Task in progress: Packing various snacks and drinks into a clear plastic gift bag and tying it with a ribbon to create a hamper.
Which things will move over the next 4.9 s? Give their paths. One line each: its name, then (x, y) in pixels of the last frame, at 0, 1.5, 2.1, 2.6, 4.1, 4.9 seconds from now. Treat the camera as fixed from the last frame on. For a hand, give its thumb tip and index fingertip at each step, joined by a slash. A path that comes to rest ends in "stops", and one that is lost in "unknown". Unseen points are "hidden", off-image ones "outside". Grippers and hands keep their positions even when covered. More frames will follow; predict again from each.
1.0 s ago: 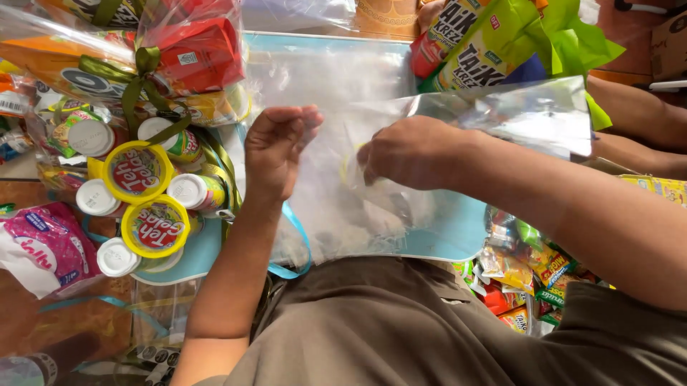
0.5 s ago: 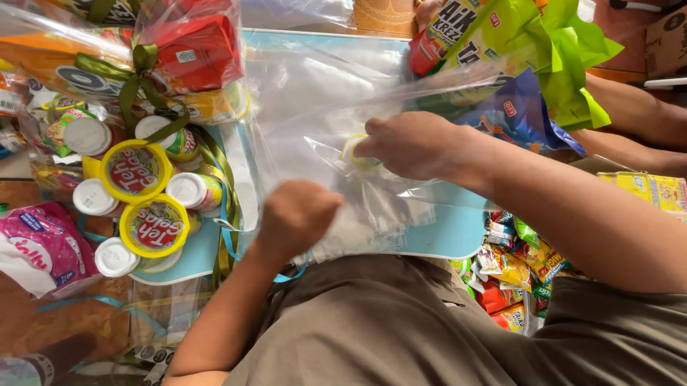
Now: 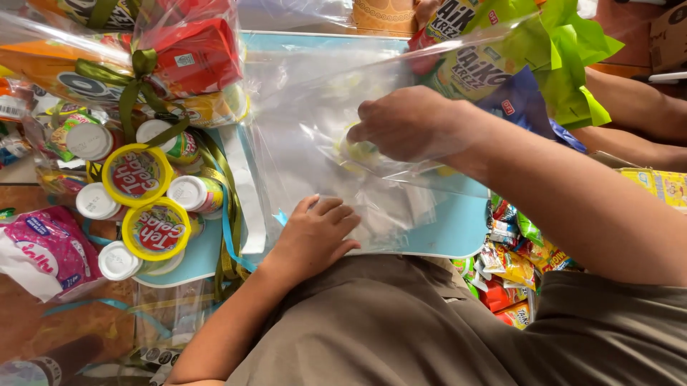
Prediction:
clear plastic gift bag: (370, 145) (368, 148) (373, 151) (386, 150) (378, 145) (369, 142)
small white-capped drink bottle: (357, 150) (365, 139) (371, 154) (375, 147) (383, 148) (383, 148)
left hand: (358, 239)/(355, 216) (310, 185)/(261, 120) (298, 176)/(271, 125) (279, 149)/(286, 146) (269, 164)/(274, 149) (281, 168)/(272, 133)
right hand: (388, 139)/(380, 140) (385, 131)/(390, 141) (387, 136)/(396, 145) (391, 136)/(399, 151) (490, 140)/(482, 130) (373, 209)/(370, 203)

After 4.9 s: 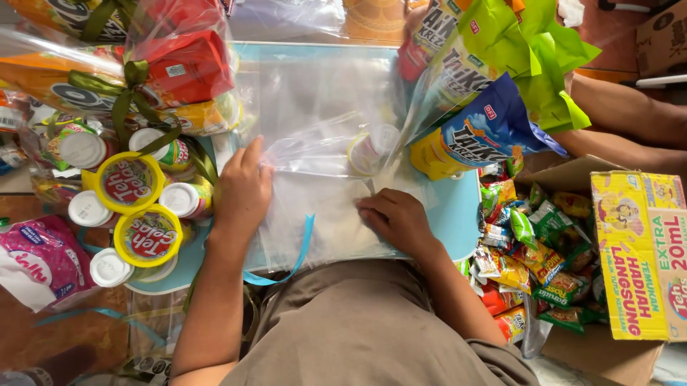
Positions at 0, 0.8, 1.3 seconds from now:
clear plastic gift bag: (354, 145) (339, 139) (337, 136)
left hand: (271, 173)/(260, 140) (251, 319)/(252, 322) (253, 303)/(259, 310)

